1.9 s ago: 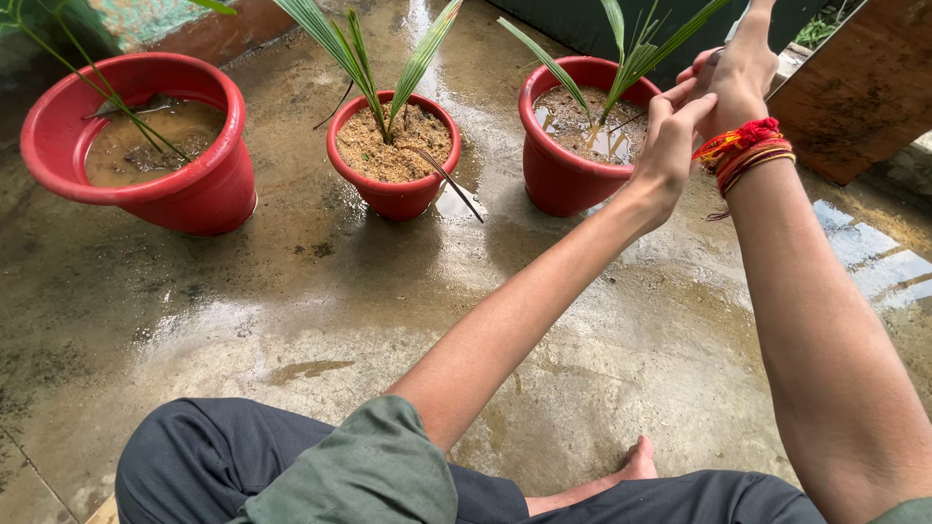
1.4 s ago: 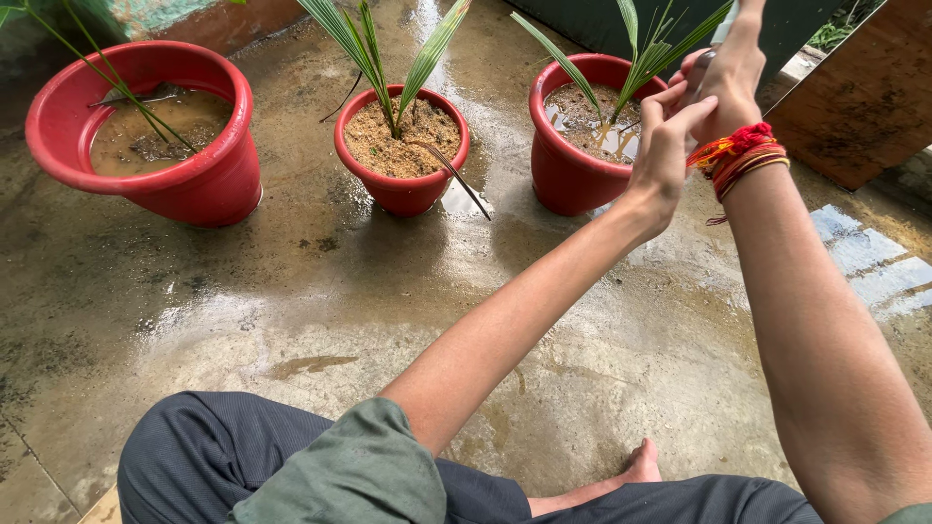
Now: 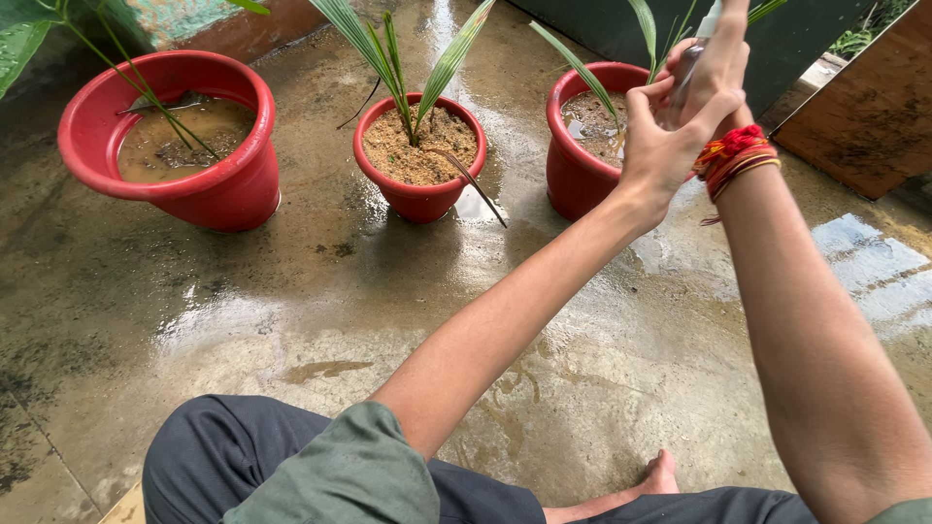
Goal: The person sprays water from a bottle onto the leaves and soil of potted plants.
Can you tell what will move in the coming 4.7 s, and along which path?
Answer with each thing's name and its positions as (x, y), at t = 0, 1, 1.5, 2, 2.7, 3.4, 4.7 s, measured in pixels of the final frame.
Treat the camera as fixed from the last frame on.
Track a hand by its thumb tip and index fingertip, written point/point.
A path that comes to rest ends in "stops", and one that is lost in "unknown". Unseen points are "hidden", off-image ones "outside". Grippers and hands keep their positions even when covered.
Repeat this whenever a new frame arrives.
small clear spray bottle: (689, 67) (717, 48) (740, 44) (775, 34) (773, 94) (786, 86) (731, 126)
left hand: (731, 102)/(668, 84) (773, 85)/(700, 68) (777, 92)/(711, 63) (813, 87)/(745, 49) (816, 147)/(744, 105) (831, 143)/(756, 96) (772, 178)/(705, 139)
right hand: outside/(683, 58) outside/(708, 41) outside/(738, 32) outside/(783, 24) (876, 6)/(799, 39) outside/(803, 59) (793, 51)/(721, 121)

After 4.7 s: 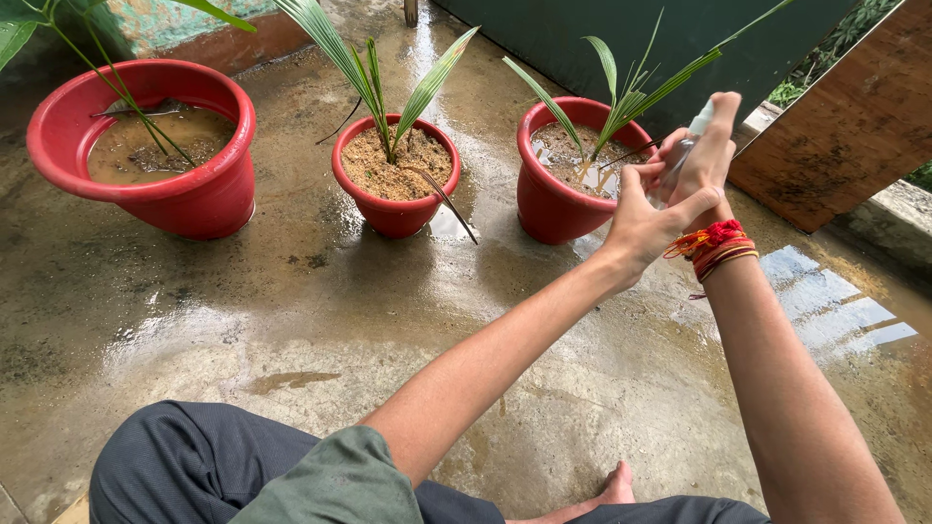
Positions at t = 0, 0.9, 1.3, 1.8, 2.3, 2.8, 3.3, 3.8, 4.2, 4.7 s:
small clear spray bottle: (683, 154) (663, 174) (683, 169) (683, 148) (693, 121) (699, 101) (691, 126) (688, 137) (705, 129) (706, 136)
left hand: (716, 200)/(662, 165) (702, 211)/(644, 187) (711, 211)/(659, 178) (711, 193)/(660, 160) (723, 165)/(670, 133) (729, 146)/(673, 115) (716, 170)/(672, 135) (716, 180)/(669, 147) (724, 179)/(683, 139) (728, 186)/(688, 142)
right hand: (732, 94)/(675, 150) (694, 114)/(657, 160) (734, 109)/(680, 160) (739, 83)/(683, 142) (767, 52)/(699, 113) (781, 43)/(706, 89) (765, 59)/(700, 113) (764, 72)/(698, 124) (793, 74)/(716, 122) (789, 86)/(713, 129)

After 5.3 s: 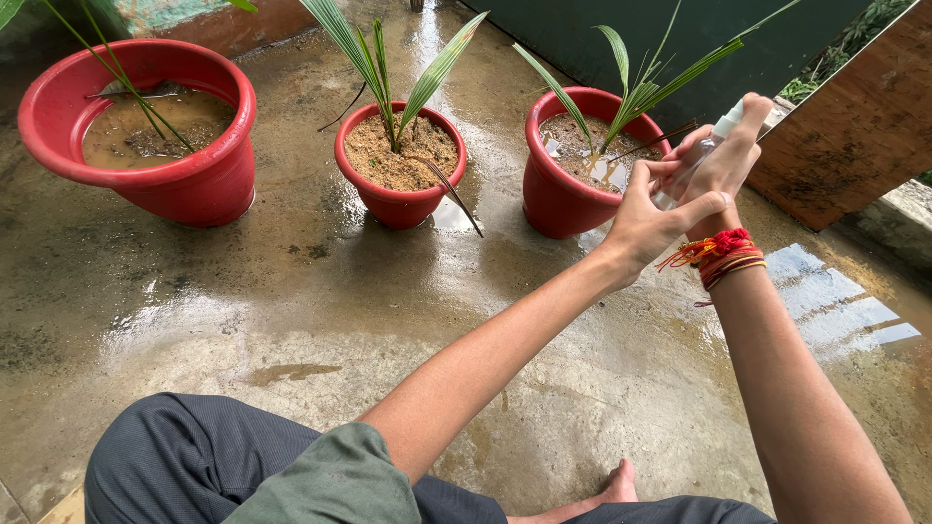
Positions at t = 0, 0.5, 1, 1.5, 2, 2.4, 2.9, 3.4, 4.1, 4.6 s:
small clear spray bottle: (695, 157) (705, 145) (705, 148) (657, 171) (637, 154) (639, 162) (650, 179) (647, 179) (636, 139) (649, 180)
left hand: (720, 205)/(677, 168) (733, 196)/(689, 154) (733, 197)/(688, 156) (696, 214)/(640, 180) (682, 193)/(623, 166) (679, 202)/(623, 174) (686, 220)/(631, 192) (694, 221)/(637, 193) (678, 181)/(622, 160) (689, 221)/(634, 194)
right hand: (765, 97)/(699, 148) (791, 83)/(711, 137) (785, 84)/(709, 139) (705, 102)/(655, 161) (675, 83)/(627, 148) (677, 89)/(635, 151) (687, 115)/(643, 175) (681, 115)/(641, 175) (674, 69)/(626, 137) (686, 114)/(647, 166)

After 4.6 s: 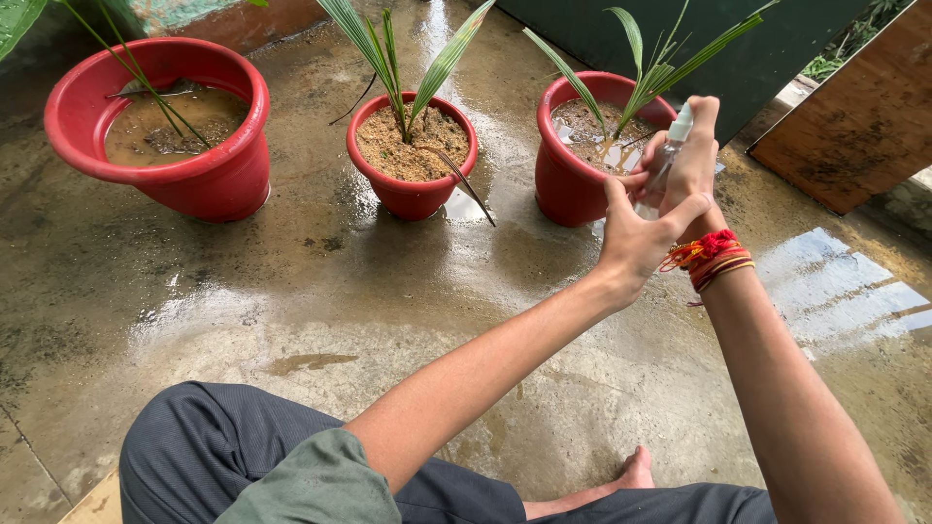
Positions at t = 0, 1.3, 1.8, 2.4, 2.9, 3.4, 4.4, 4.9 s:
small clear spray bottle: (661, 163) (706, 140) (718, 117) (716, 138) (596, 180) (500, 117) (524, 46) (526, 44)
left hand: (703, 204)/(646, 178) (739, 185)/(687, 150) (753, 169)/(695, 129) (748, 190)/(700, 145) (638, 228)/(586, 196) (531, 147)/(495, 133) (546, 87)/(516, 69) (549, 87)/(516, 62)
right hand: (700, 93)/(660, 149) (778, 64)/(710, 129) (810, 48)/(729, 105) (802, 65)/(727, 123) (627, 112)/(588, 169) (540, 30)/(504, 107) outside/(534, 40) outside/(541, 37)

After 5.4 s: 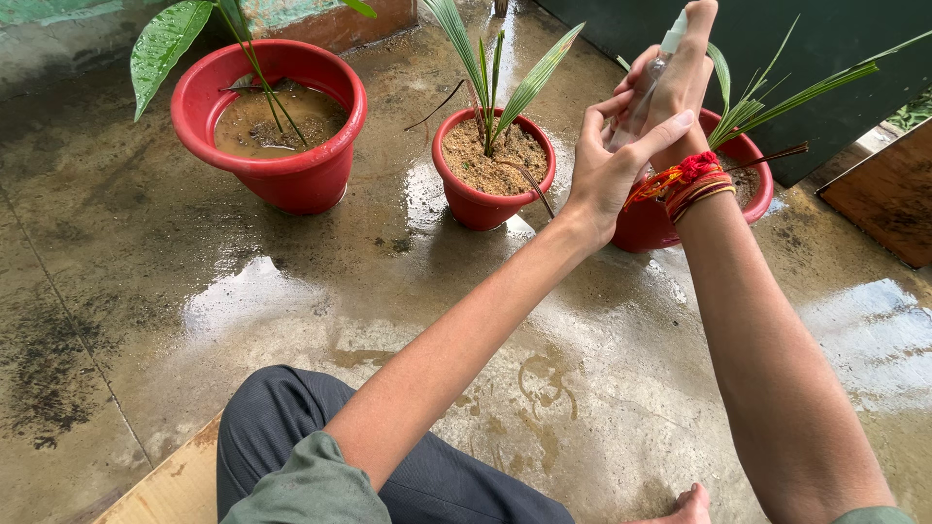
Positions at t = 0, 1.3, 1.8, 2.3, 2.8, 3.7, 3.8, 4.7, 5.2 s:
small clear spray bottle: (645, 84) (579, 161) (572, 151) (552, 96) (545, 58) (545, 92) (544, 104) (561, 145) (546, 196)
left hand: (681, 126)/(631, 100) (616, 189)/(573, 174) (615, 182)/(569, 166) (603, 134)/(551, 113) (595, 97)/(540, 72) (600, 119)/(544, 102) (601, 133)/(541, 116) (612, 171)/(562, 151) (589, 220)/(542, 204)
right hand: (714, 10)/(644, 79) (610, 91)/(574, 155) (606, 69)/(567, 139) outside/(545, 88) outside/(537, 54) outside/(534, 71) (558, 0)/(532, 88) (590, 59)/(552, 126) (568, 119)/(539, 191)

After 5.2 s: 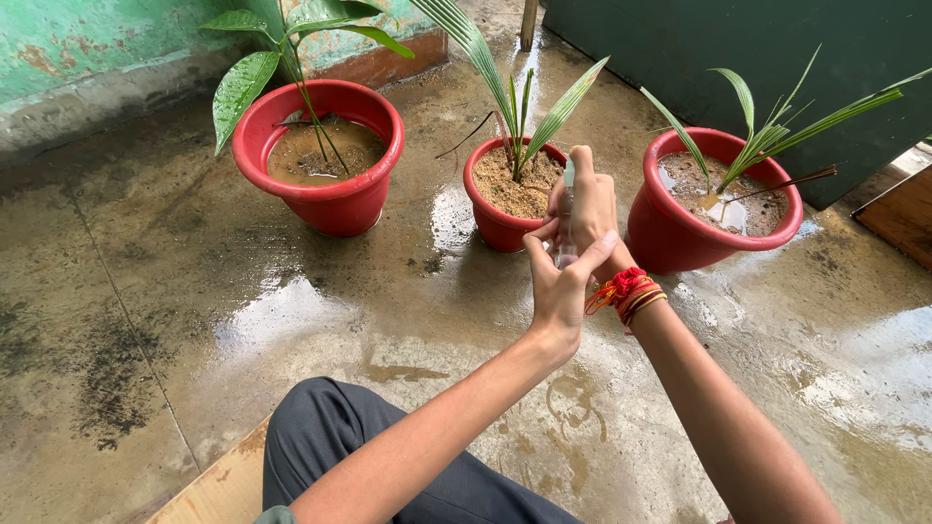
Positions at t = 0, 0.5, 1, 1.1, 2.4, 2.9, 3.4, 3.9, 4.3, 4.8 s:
small clear spray bottle: (566, 215) (563, 212) (571, 214) (572, 213) (343, 145) (321, 125) (341, 60) (354, 50) (320, 58) (353, 57)
left hand: (608, 237)/(562, 223) (603, 233)/(562, 220) (610, 240)/(568, 225) (610, 240)/(571, 225) (400, 147)/(348, 152) (372, 131)/(326, 135) (379, 74)/(341, 68) (406, 63)/(362, 64) (362, 48)/(320, 56) (391, 75)/(356, 75)
right hand: (586, 144)/(559, 211) (584, 146)/(559, 208) (592, 146)/(565, 209) (594, 145)/(567, 207) (297, 55)/(324, 140) (288, 15)/(315, 123) outside/(337, 57) outside/(350, 41) outside/(315, 50) outside/(352, 59)

